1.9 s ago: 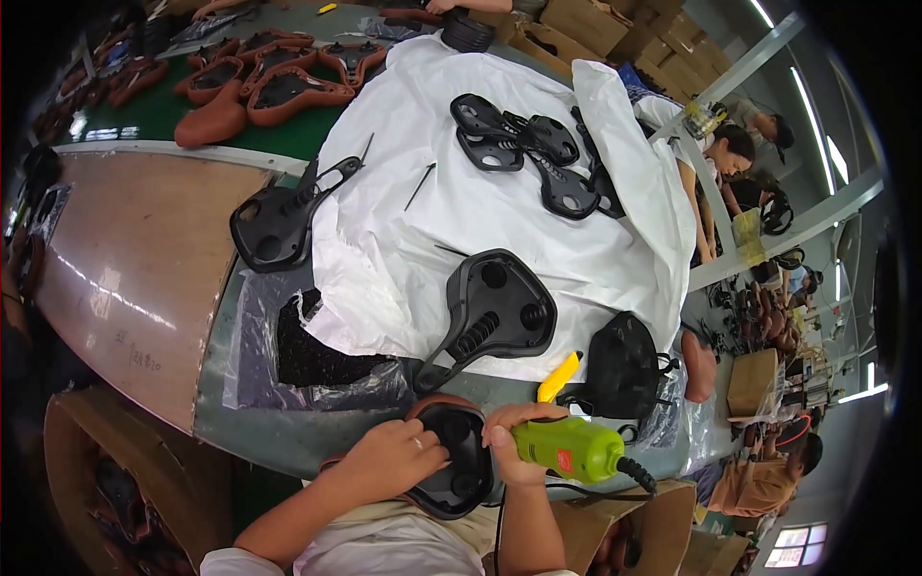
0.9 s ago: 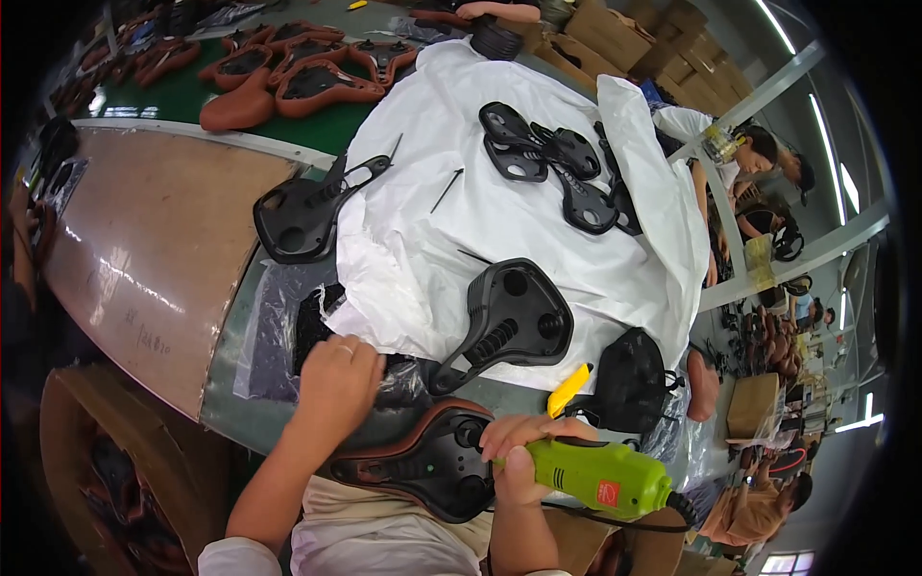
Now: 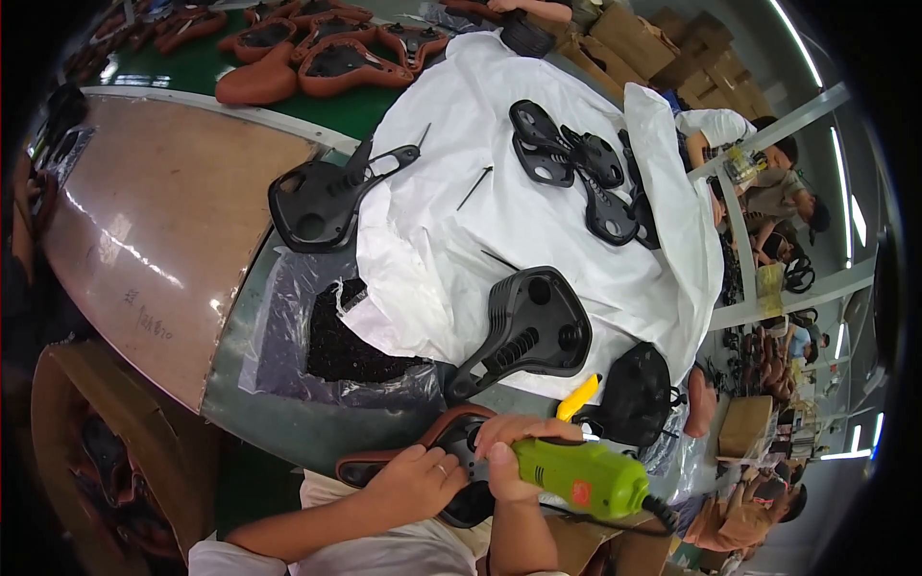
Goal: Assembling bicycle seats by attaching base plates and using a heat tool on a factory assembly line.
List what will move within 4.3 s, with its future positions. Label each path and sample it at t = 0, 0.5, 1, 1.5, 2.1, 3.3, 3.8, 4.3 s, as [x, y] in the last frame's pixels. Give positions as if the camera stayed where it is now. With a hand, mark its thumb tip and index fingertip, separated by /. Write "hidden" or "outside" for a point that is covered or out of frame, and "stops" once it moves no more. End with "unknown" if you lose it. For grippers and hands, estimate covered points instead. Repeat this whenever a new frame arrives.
green electric screwdriver: [579, 475] [565, 500] [608, 550] outside outside outside [571, 561] [568, 522]
left hand: [454, 481]/[446, 476] [455, 480]/[445, 477] [456, 505]/[449, 499] [444, 521]/[465, 473] [446, 514]/[462, 471] [371, 342]/[361, 336] [409, 458]/[397, 456] [428, 509]/[423, 497]
right hand: [487, 447]/[537, 429] [478, 475]/[528, 454] [527, 548]/[577, 514] [496, 571]/[549, 550] [461, 565]/[492, 552] outside [494, 557]/[509, 550] [498, 519]/[526, 503]

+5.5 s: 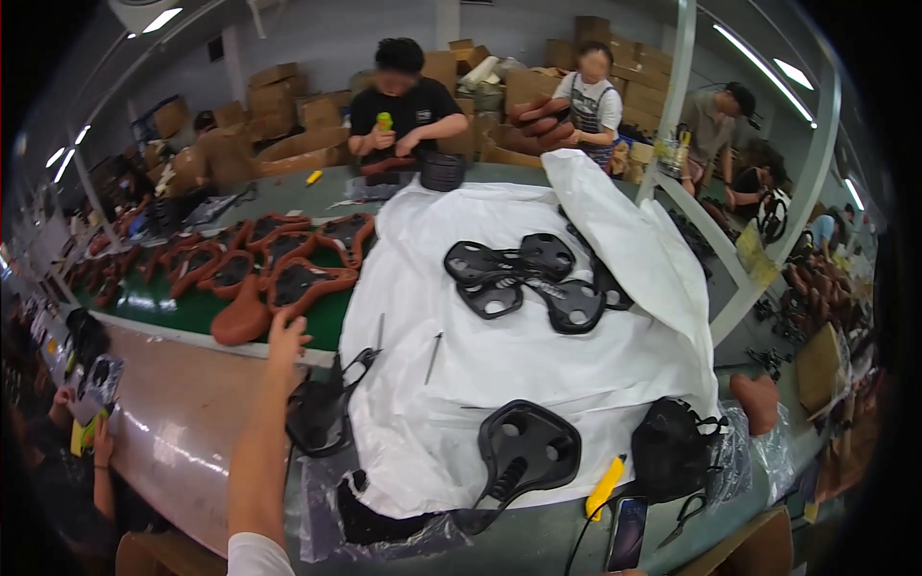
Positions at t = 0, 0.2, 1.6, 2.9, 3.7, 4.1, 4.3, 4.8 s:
brown bicycle saddle: [304, 284] [304, 284] [304, 284] [537, 571] [534, 569] outside stops
black plastic base plate: [523, 454] [523, 454] [524, 457] [544, 572] [557, 562] outside stops
left hand: [302, 319]/[295, 308] [298, 303]/[290, 303] [499, 512]/[479, 486] outside outside outside [406, 565]/[400, 556] [380, 506]/[375, 509]
right hand: outside outside outside outside outside outside outside/[594, 575] outside

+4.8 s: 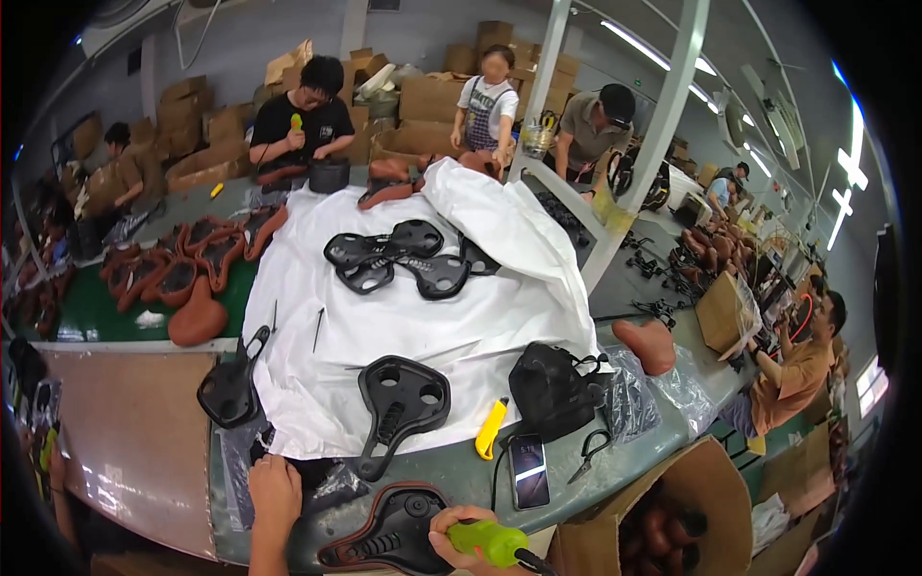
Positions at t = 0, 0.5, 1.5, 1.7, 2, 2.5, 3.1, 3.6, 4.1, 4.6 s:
green electric screwdriver: [487, 541] [492, 537] [574, 550] [565, 550] [538, 548] [521, 549] [521, 521] [514, 490] [498, 498] [508, 502]
left hand: [288, 468]/[285, 472] [403, 550]/[395, 547] [291, 469]/[283, 468] [284, 464]/[279, 466] [304, 479]/[298, 485] [438, 545]/[421, 543] [425, 552]/[421, 540] [304, 476]/[297, 472] [312, 472]/[299, 463] [310, 466]/[303, 466]
right hand: [424, 533]/[445, 511] [422, 539]/[435, 521] [497, 548]/[538, 522] [491, 547]/[528, 522] [467, 545]/[498, 522] [454, 550]/[481, 527] [452, 544]/[477, 501] [451, 493]/[482, 462] [432, 500]/[457, 474] [436, 503]/[465, 475]

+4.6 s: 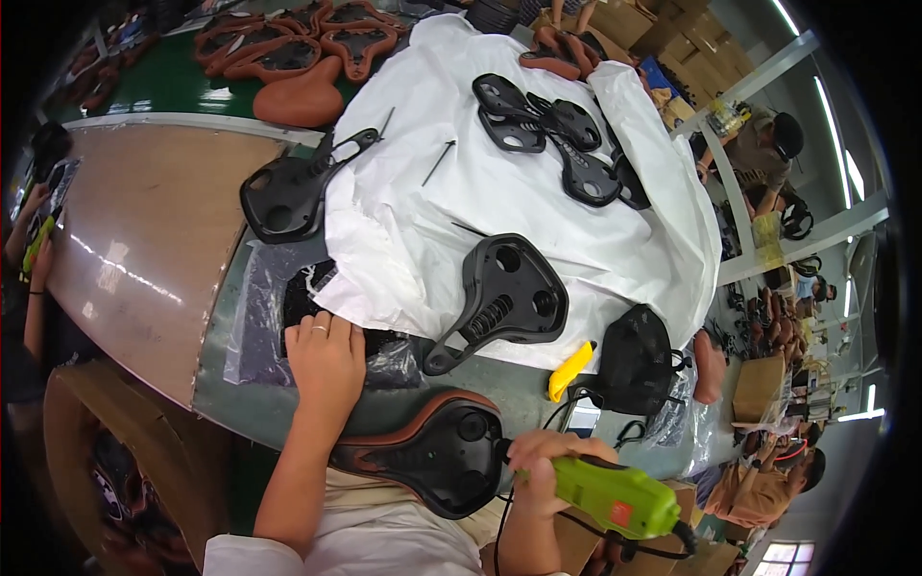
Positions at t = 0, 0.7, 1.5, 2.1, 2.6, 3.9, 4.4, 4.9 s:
green electric screwdriver: [608, 495] [597, 500] [594, 472] [553, 423] [543, 450] outside outside outside
brown bicycle saddle: [436, 451] [437, 454] [418, 450] [418, 450] [421, 454] [436, 451] [433, 450] [582, 529]
black plastic base plate: [445, 455] [447, 457] [429, 453] [429, 453] [435, 456] [449, 454] [447, 450] [594, 525]
left hand: [359, 329]/[351, 326] [430, 456]/[430, 446] [359, 340]/[350, 338] [359, 332]/[350, 333] [441, 465]/[423, 462] [440, 505]/[459, 463] [439, 505]/[460, 462] [475, 541]/[499, 498]
right hand: [525, 459]/[574, 441] [505, 490]/[557, 455] [505, 438]/[560, 414] [453, 403]/[496, 378] [450, 421]/[492, 399] [460, 559]/[509, 541] [454, 563]/[485, 548] outside

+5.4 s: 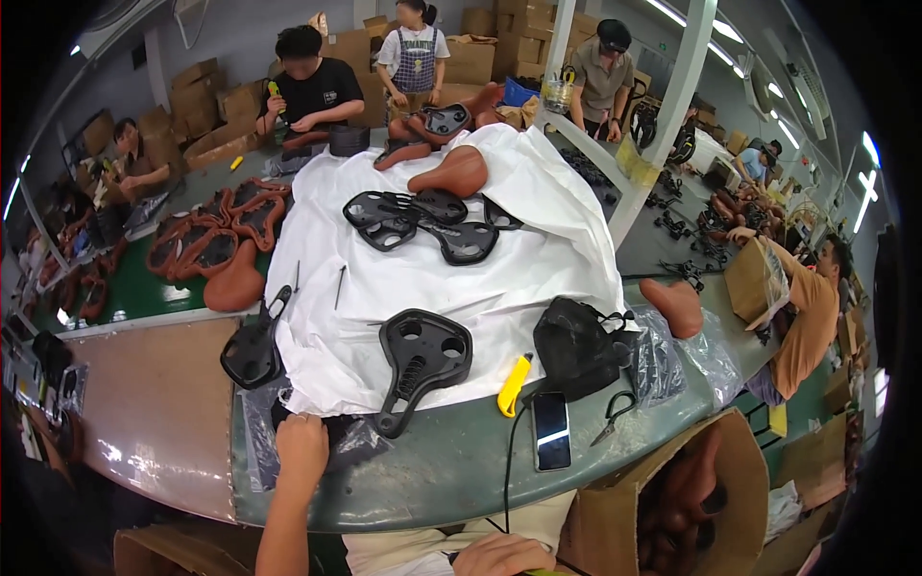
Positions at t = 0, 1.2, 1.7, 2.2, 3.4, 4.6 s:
green electric screwdriver: [540, 572] [533, 511] [532, 487] [580, 473] [654, 515] [563, 519]
brown bicycle saddle: [235, 282] [235, 282] [235, 282] [249, 266] [427, 478] [453, 466]
black plastic base plate: [422, 357] [422, 357] [422, 357] [422, 357] [422, 355] [462, 466]
left hand: [325, 428]/[315, 428] [433, 527]/[430, 516] [342, 442]/[335, 427] [222, 287]/[224, 264] [404, 407]/[376, 390] [414, 513]/[404, 484]
right hand: outside [447, 526]/[461, 510] [464, 500]/[472, 491] [496, 488]/[511, 478] [614, 510]/[634, 484] [515, 524]/[550, 485]

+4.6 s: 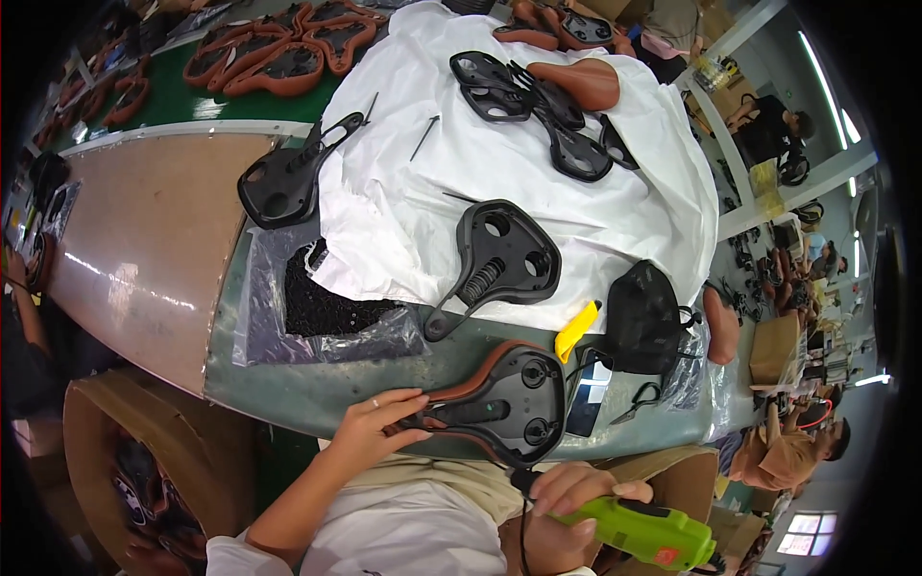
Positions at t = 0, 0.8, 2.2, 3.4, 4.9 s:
green electric screwdriver: [634, 530] [523, 491] [611, 468] [647, 483] [602, 501]
brown bicycle saddle: [497, 403] [496, 391] [452, 409] [462, 414] [465, 411]
black plastic base plate: [506, 406] [506, 393] [460, 411] [471, 416] [474, 414]
left hand: [422, 436]/[423, 399] [435, 436]/[442, 400] [369, 367]/[358, 350] [486, 451]/[484, 441] [459, 403]/[444, 398]
right hand: [587, 522]/[627, 483] [435, 471]/[485, 434] [550, 446]/[596, 417] [583, 472]/[619, 448] [526, 470]/[575, 449]

